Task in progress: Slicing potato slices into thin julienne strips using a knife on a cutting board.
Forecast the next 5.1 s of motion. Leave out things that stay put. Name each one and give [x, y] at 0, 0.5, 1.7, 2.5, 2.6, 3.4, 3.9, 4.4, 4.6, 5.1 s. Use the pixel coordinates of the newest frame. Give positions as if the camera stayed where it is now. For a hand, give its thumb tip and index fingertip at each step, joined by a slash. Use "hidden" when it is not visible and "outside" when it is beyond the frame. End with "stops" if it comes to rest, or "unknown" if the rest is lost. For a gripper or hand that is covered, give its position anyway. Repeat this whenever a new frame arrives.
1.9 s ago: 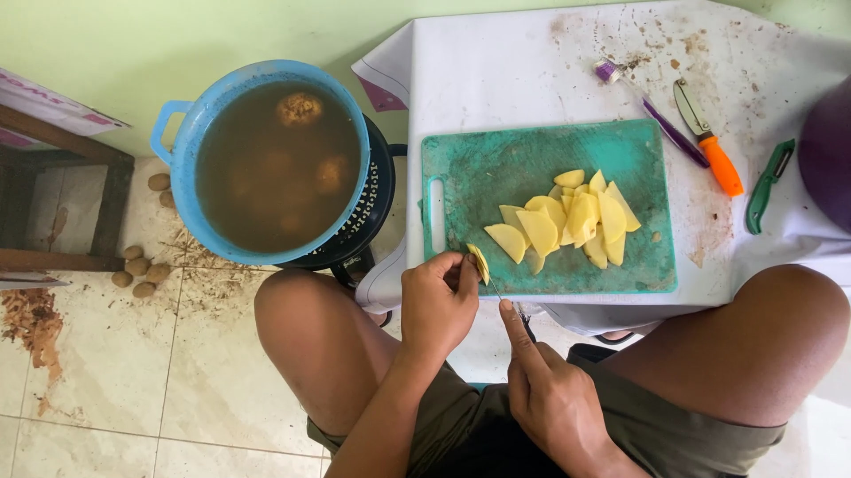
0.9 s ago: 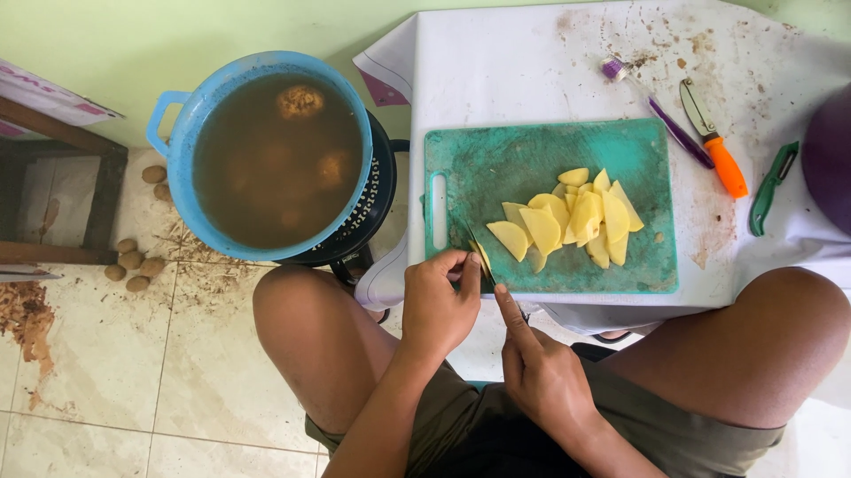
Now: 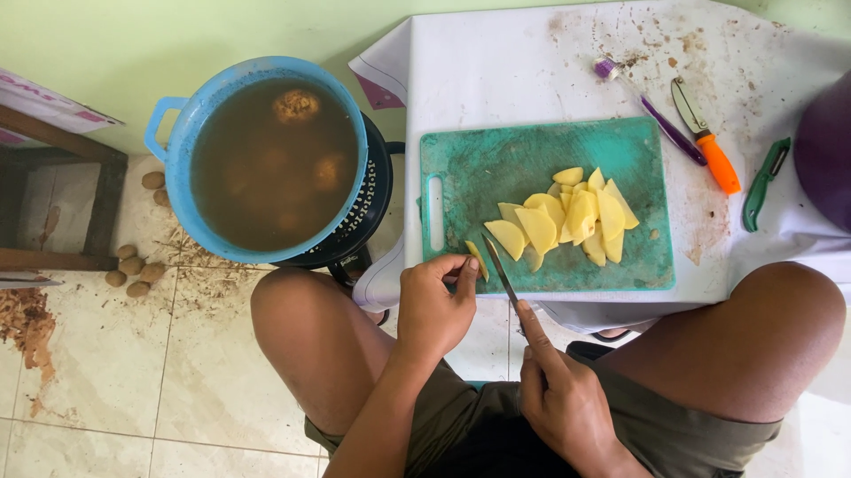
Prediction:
black-handled kitchen knife: [515, 300] [504, 295] [610, 261] [643, 285] [663, 286] [660, 206] [588, 178] [538, 152] [522, 146] [602, 172]
pile of potato slices: [566, 218] [566, 218] [582, 203] [576, 205] [576, 205] [563, 210] [534, 197] [491, 174] [477, 168] [477, 172]
peeled potato end piece: [476, 260] [476, 261] [484, 224] [484, 224] [484, 224] [484, 224] [478, 225] hidden hidden hidden
left hand: [471, 268]/[476, 274] [470, 272]/[474, 270] [598, 258]/[567, 214] [478, 247]/[471, 210] [472, 255]/[472, 218] [463, 218]/[457, 195] [464, 221]/[453, 194] [463, 221]/[451, 187] [459, 219]/[450, 187] [454, 238]/[439, 194]
right hand: [533, 362]/[527, 305] [524, 359]/[513, 300] [624, 305]/[606, 263] [666, 323]/[669, 289] [691, 318]/[685, 287] [713, 207]/[675, 186] [645, 170]/[595, 153] [588, 115]/[539, 130] [566, 108]/[523, 125] [647, 169]/[610, 158]

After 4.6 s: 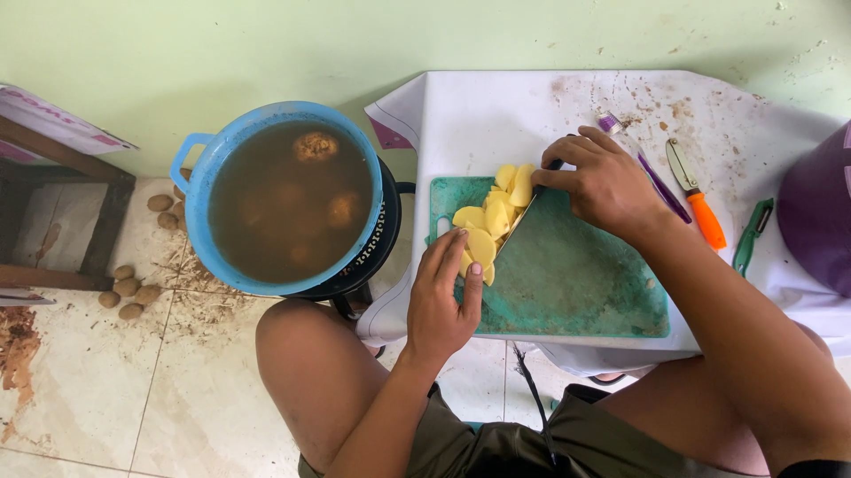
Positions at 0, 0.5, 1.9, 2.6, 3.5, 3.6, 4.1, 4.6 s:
black-handled kitchen knife: [533, 199] [609, 229] [560, 237] [591, 235] [550, 263] [547, 256] [547, 244] [607, 238]
pile of potato slices: [493, 218] [494, 222] [499, 219] [513, 221] [498, 223] [497, 221] [500, 215] [499, 213]
left hand: [476, 265]/[468, 234] [469, 282]/[458, 240] [504, 284]/[511, 278] [521, 230]/[521, 230] [520, 154]/[527, 176] [516, 156]/[521, 177] [516, 157]/[521, 175] [486, 194]/[486, 192]
right hand: [575, 168]/[535, 180] [650, 230]/[617, 217] [588, 237]/[576, 229] [614, 237]/[606, 227] [568, 266]/[558, 256] [564, 258]/[557, 248] [567, 244]/[560, 234] [630, 259]/[625, 233]

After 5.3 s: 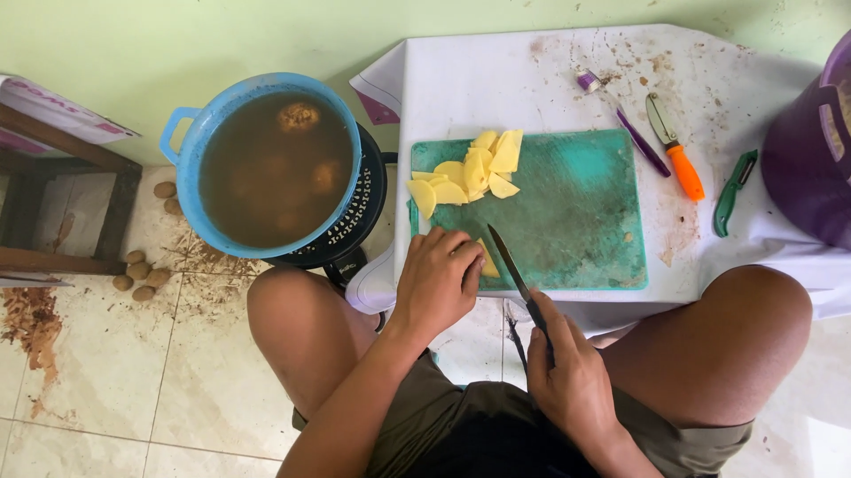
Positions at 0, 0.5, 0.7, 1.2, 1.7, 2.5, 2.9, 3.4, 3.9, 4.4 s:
black-handled kitchen knife: [525, 293] [507, 297] [506, 296] [504, 294] [509, 304] [508, 297] [507, 299] [501, 293] [500, 289] [506, 297]
right hand: [539, 341]/[538, 293] [525, 347]/[511, 298] [526, 344]/[510, 296] [523, 342]/[510, 293] [528, 359]/[516, 309] [526, 347]/[515, 300] [525, 349]/[512, 301] [517, 343]/[506, 292] [515, 336]/[505, 289] [525, 344]/[512, 300]

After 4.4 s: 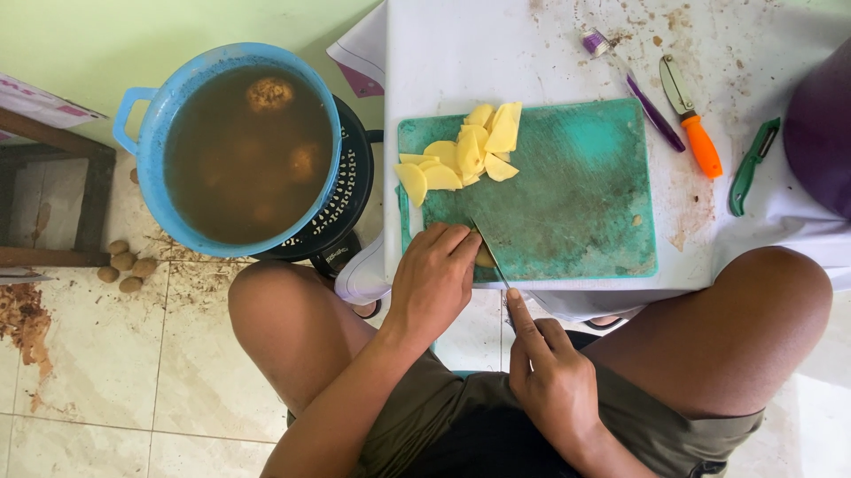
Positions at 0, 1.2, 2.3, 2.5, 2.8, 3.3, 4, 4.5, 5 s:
right hand: [530, 339]/[515, 294] [528, 342]/[514, 294] [527, 337]/[515, 290] [532, 345]/[521, 300] [529, 344]/[516, 295] [524, 344]/[512, 292] [541, 342]/[533, 293] [523, 347]/[510, 295] [519, 338]/[507, 287]

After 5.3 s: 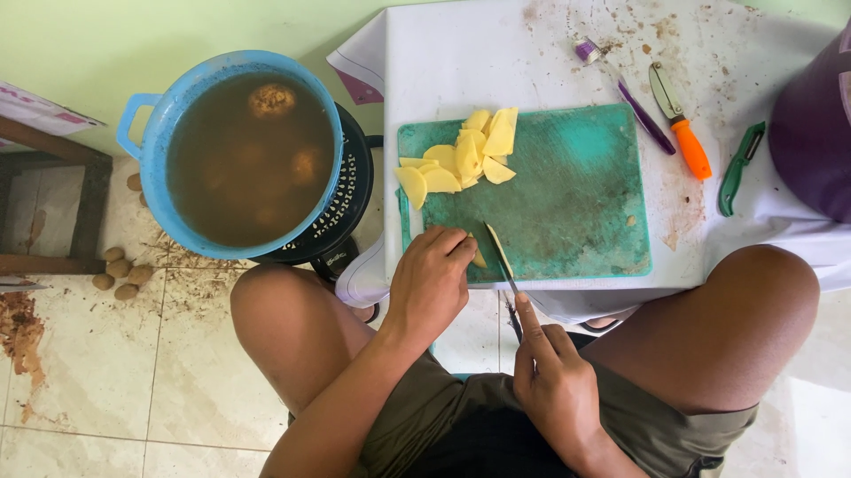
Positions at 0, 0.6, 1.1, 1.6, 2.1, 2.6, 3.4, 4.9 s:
black-handled kitchen knife: [517, 292] [501, 291] [499, 287] [505, 294] [499, 290] [514, 294] [496, 285] [499, 285]
right hand: [534, 345]/[522, 297] [520, 346]/[506, 295] [518, 340]/[505, 291] [524, 349]/[511, 300] [519, 344]/[506, 292] [534, 346]/[521, 299] [518, 341]/[503, 288] [522, 335]/[505, 287]

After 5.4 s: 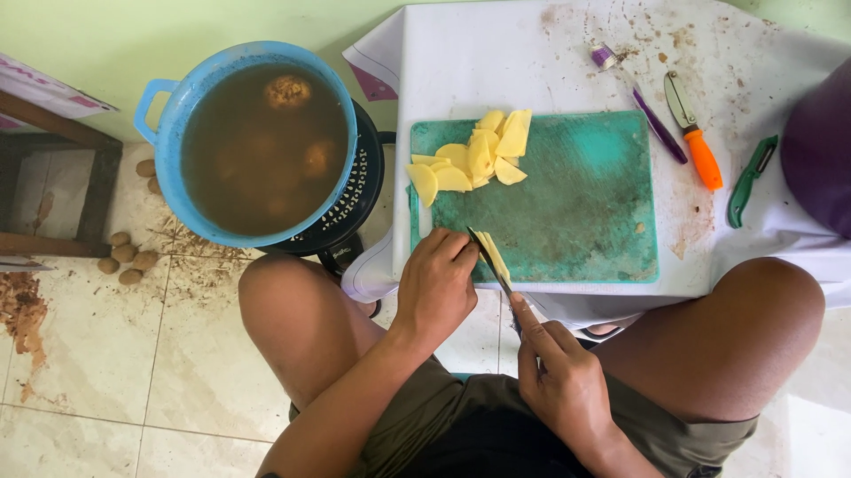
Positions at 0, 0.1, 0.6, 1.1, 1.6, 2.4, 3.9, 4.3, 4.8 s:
black-handled kitchen knife: [511, 293] [508, 293] [508, 292] [563, 278] [574, 271] [525, 299] [564, 284] [527, 281] [514, 283]
potato slice for julienne strips: [491, 255] [488, 255] [487, 256] [529, 239] [535, 243] [580, 213] stops
half-moon potato slice: hidden hidden hidden hidden hidden hidden [434, 243] [493, 232] [491, 233]
left hand: [461, 267]/[475, 252] [461, 267]/[474, 254] [462, 265]/[473, 252] [486, 254]/[491, 247] [549, 270]/[539, 203] [457, 229]/[460, 200] [431, 253]/[429, 247] [486, 238]/[475, 236] [489, 247]/[478, 218]
right hand: [532, 341]/[516, 298] [530, 342]/[514, 295] [530, 343]/[514, 295] [588, 317]/[571, 280] [595, 306]/[570, 276] [543, 335]/[545, 296] [573, 320]/[583, 281] [532, 330]/[542, 282] [525, 327]/[525, 280]

